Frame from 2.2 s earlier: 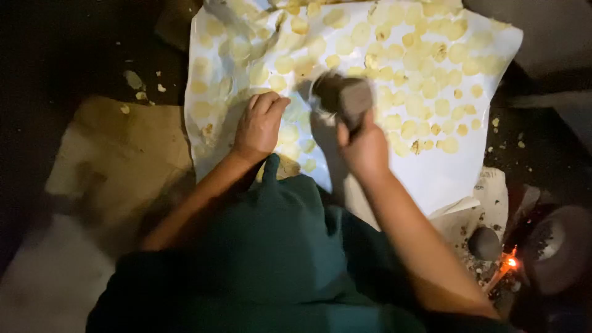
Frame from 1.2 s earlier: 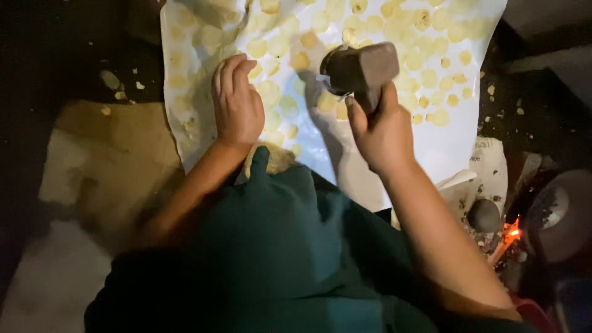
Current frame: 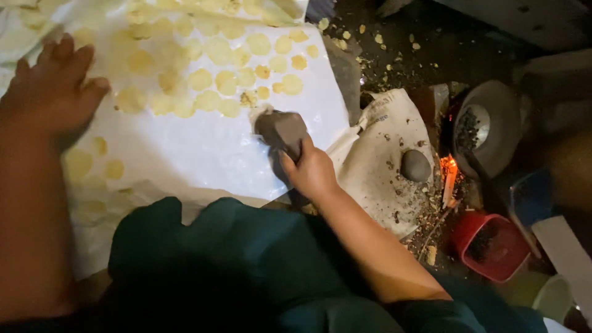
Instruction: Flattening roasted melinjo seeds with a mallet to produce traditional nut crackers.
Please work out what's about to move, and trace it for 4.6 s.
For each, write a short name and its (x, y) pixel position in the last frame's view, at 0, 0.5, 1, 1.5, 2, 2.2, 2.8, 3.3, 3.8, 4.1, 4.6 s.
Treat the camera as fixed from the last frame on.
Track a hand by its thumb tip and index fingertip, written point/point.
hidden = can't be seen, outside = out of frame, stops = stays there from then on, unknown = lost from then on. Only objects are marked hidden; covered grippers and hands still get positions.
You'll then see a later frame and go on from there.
mallet with dark wooden handle: (285, 135) (292, 119) stops
round grey stone: (415, 166) (415, 166) (415, 166) (415, 166) (415, 166) (415, 166) (415, 166) (415, 166) (415, 166) (415, 166) (432, 186)
long wooden-handled ladle: (490, 190) (490, 190) (471, 178) (485, 188) (492, 186) (491, 187) (493, 207) stops
white plastic sheet with flattened crackers: (166, 106) (250, 61) stops
handful of roasted melinjo seeds: hidden hidden hidden hidden hidden hidden hidden (467, 133) (406, 167) (398, 185) (401, 184)
left hand: (104, 85)/(81, 50) (208, 85)/(199, 43) (357, 238)/(390, 226) (374, 236)/(398, 200) (379, 234)/(407, 200) (379, 233)/(407, 200) (361, 223)/(386, 193) (385, 214)/(405, 189) (405, 149)/(412, 157) (398, 180)/(401, 176) (405, 193)/(408, 187)
right hand: (283, 154)/(300, 133) (400, 175)/(401, 157) (499, 214)/(514, 208) (509, 224)/(502, 212) (516, 224)/(509, 216) (514, 226)/(506, 215) (476, 136)/(494, 137) (471, 130)/(473, 131) (461, 164)/(454, 159) (423, 195)/(430, 190) (440, 191)/(441, 178)

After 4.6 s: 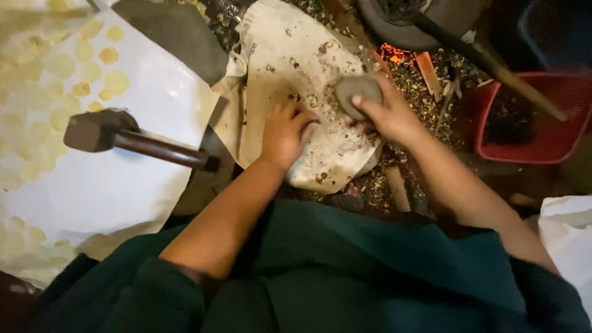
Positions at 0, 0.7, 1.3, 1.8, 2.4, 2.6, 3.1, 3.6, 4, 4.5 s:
round grey stone: (357, 95) (339, 116) (320, 115) (320, 124) (317, 115) (319, 123) (322, 106) (295, 117) (307, 105) (288, 114)
handful of roasted melinjo seeds: (307, 118) (301, 115) (296, 122) (292, 129) (283, 113) (289, 124) (295, 122) (295, 122) (295, 122) hidden
left hand: (314, 127)/(312, 118) (308, 120)/(305, 111) (294, 125)/(294, 109) (299, 126)/(296, 116) (290, 120)/(289, 110) (298, 127)/(294, 116) (286, 119)/(284, 106) (281, 127)/(271, 101) (279, 130)/(284, 111) (282, 128)/(265, 101)
right hand: (353, 101)/(356, 81) (338, 122)/(345, 100) (321, 125)/(323, 100) (319, 133)/(319, 107) (318, 127)/(324, 99) (318, 132)/(320, 102) (319, 117)/(323, 90) (302, 131)/(299, 102) (307, 117)/(310, 89) (296, 127)/(291, 98)

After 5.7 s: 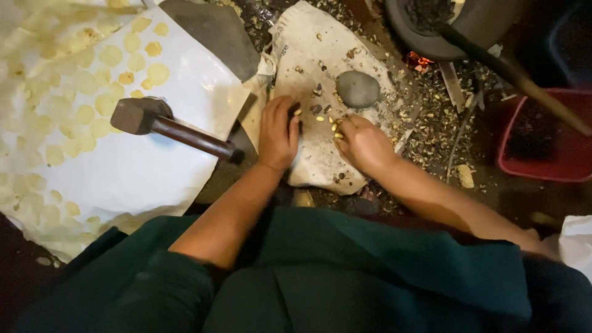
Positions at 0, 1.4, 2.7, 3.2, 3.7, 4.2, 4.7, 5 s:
mallet with dark wooden handle: (155, 123) (155, 123) (168, 123) (207, 59) (191, 58) (179, 62) (202, 80) (163, 36)
handful of roasted melinjo seeds: (333, 126) (312, 115) (111, 110) (99, 117) hidden hidden hidden hidden
left hand: (299, 119)/(292, 99) (310, 89)/(318, 95) (112, 116)/(109, 109) (144, 84)/(142, 72) (114, 116)/(92, 101) (122, 128)/(114, 125) (117, 118)/(94, 104) (93, 119)/(83, 115)
right hand: (337, 138)/(341, 126) (361, 127)/(364, 114) (183, 150)/(191, 126) (221, 89)/(229, 64) (195, 78)/(209, 56) (193, 86)/(202, 67) (210, 96)/(225, 73) (174, 80)/(191, 64)

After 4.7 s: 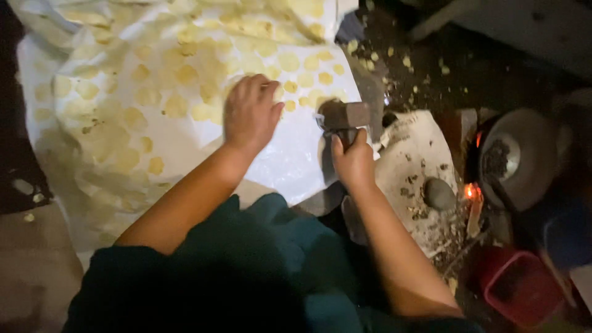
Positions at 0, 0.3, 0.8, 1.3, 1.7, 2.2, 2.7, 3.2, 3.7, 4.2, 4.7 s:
mallet with dark wooden handle: (344, 120) (375, 89) (414, 91) (341, 100) (328, 105) (365, 75) (313, 107) (312, 96) (336, 93) (302, 102) (297, 108)
left hand: (282, 105)/(280, 85) (258, 90)/(256, 83) (303, 114)/(305, 108) (247, 102)/(252, 91) (239, 99)/(243, 88) (276, 123)/(281, 106) (230, 99)/(226, 90) (232, 108)/(230, 102) (252, 127)/(254, 120) (245, 116)/(232, 91) (242, 117)/(223, 86)
right hand: (340, 133)/(361, 127) (353, 116)/(365, 113) (374, 122)/(378, 120) (330, 114)/(344, 107) (326, 124)/(344, 115) (339, 108)/(348, 98) (308, 131)/(324, 118) (302, 123)/(318, 110) (311, 129)/(321, 122) (300, 125)/(314, 111) (292, 132)/(307, 113)

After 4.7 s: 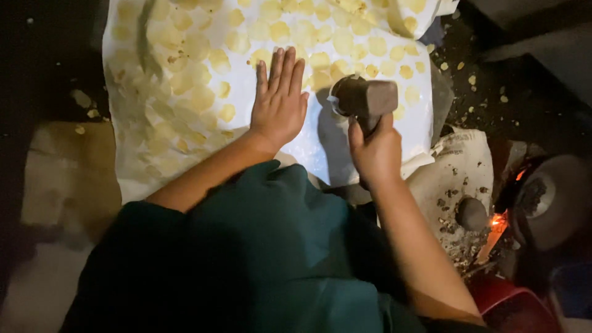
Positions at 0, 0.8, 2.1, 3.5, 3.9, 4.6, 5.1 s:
mallet with dark wooden handle: (366, 103) (406, 118) (395, 91) stops
round grey stone: (472, 214) (472, 214) (472, 214) (472, 214) (472, 214) (472, 214) (480, 234)
long wooden-handled ladle: (574, 277) (574, 277) (580, 304) (558, 297) stops
white plastic sheet with flattened crackers: (264, 79) (301, 70) (446, 113) stops
handful of roasted melinjo seeds: hidden hidden hidden hidden (553, 206) (466, 227) (465, 229)
left hand: (306, 97)/(297, 61) (313, 88)/(306, 46) (474, 232)/(491, 209) (474, 230)/(492, 209) (473, 229)/(490, 210) (452, 236)/(475, 203) (458, 225)/(472, 222)
right hand: (352, 126)/(372, 110) (408, 146)/(426, 140) outside/(566, 331) (557, 213)/(571, 223) (552, 206)/(563, 209) (478, 231)/(478, 219) (504, 248)/(509, 235)

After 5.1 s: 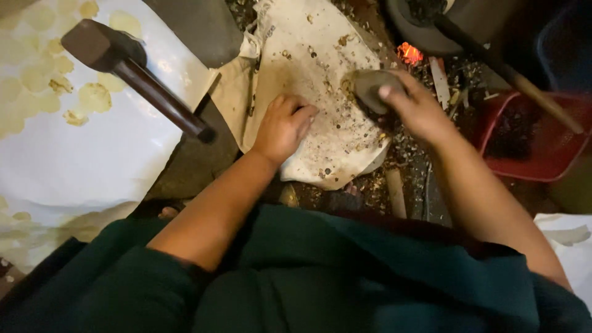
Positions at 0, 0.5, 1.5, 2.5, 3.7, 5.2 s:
round grey stone: (377, 91) (354, 111) (346, 108) (333, 112) (338, 110) (319, 109)
left hand: (311, 121)/(317, 108) (326, 125)/(322, 111) (317, 122)/(321, 108) (301, 127)/(300, 108) (297, 126)/(301, 108) (290, 123)/(291, 104)
right hand: (375, 99)/(379, 76) (347, 122)/(358, 93) (336, 124)/(344, 96) (328, 124)/(334, 95) (331, 126)/(339, 99) (320, 122)/(323, 91)

